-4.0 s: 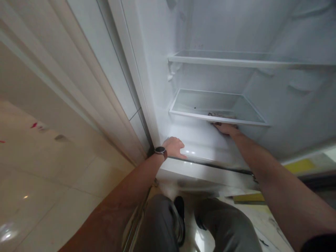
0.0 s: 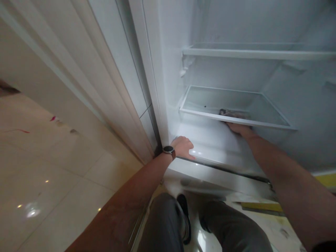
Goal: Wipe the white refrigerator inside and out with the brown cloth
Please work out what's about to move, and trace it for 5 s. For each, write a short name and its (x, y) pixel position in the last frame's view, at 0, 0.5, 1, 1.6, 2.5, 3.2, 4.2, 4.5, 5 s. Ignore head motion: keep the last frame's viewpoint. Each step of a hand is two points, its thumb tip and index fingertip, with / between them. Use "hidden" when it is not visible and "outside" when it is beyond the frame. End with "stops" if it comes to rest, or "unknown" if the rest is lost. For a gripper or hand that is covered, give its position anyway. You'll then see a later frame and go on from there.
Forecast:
brown and beige patterned cloth: (191, 119) (192, 121) (236, 130) (200, 132) (198, 131) (193, 129) (196, 123) (200, 130) (203, 123)
left hand: (196, 158)/(187, 151) (196, 158)/(187, 150) (196, 158)/(187, 151) (196, 157)/(187, 150) (207, 144)/(208, 137) (209, 142)/(204, 128) (209, 130)/(204, 119) (217, 140)/(209, 128) (219, 128)/(211, 119)

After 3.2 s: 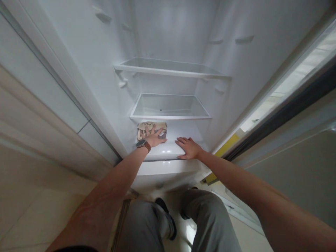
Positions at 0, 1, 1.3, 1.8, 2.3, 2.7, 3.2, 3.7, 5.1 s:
brown and beige patterned cloth: (152, 132) (154, 126) (159, 132) (161, 125) (165, 128) (169, 130) (171, 127) hidden (183, 118)
left hand: (167, 140)/(162, 129) (166, 130)/(161, 122) (173, 137)/(166, 128) (174, 127)/(168, 120) unknown
right hand: (178, 159)/(175, 142) (177, 159)/(172, 146) (177, 159)/(171, 150) stops

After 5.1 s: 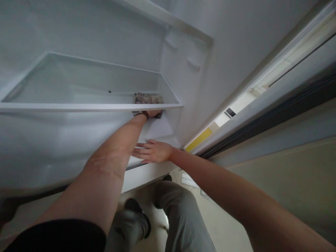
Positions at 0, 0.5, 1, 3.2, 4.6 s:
brown and beige patterned cloth: (148, 104) (147, 109) (146, 114) (143, 120) (117, 132)

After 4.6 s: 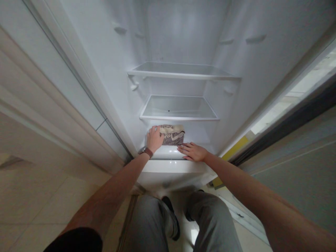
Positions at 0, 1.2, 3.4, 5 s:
brown and beige patterned cloth: (170, 135) (172, 135) (160, 104) (190, 109)
left hand: (162, 134)/(161, 128) (159, 142)/(160, 135) stops
right hand: (184, 158)/(177, 150) (184, 158)/(179, 150) (166, 101)/(161, 97) (194, 108)/(189, 104)

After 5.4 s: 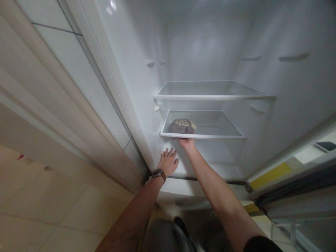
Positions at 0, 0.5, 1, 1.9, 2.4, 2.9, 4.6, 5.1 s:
brown and beige patterned cloth: (182, 127) (203, 132) (186, 157) (222, 127) hidden hidden (212, 115) (210, 117)
right hand: (191, 127)/(186, 124) (214, 133)/(208, 128) (194, 149)/(190, 146) (209, 125)/(213, 119) unknown

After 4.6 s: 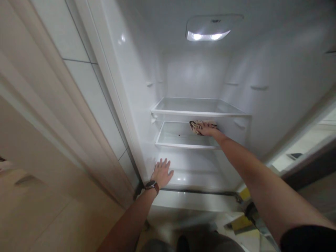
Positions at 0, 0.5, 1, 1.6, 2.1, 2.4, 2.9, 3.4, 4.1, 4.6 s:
brown and beige patterned cloth: (203, 127) (201, 129) (200, 131) (196, 125) (193, 135) (193, 137) (187, 129) (183, 131) (178, 135) (173, 134)

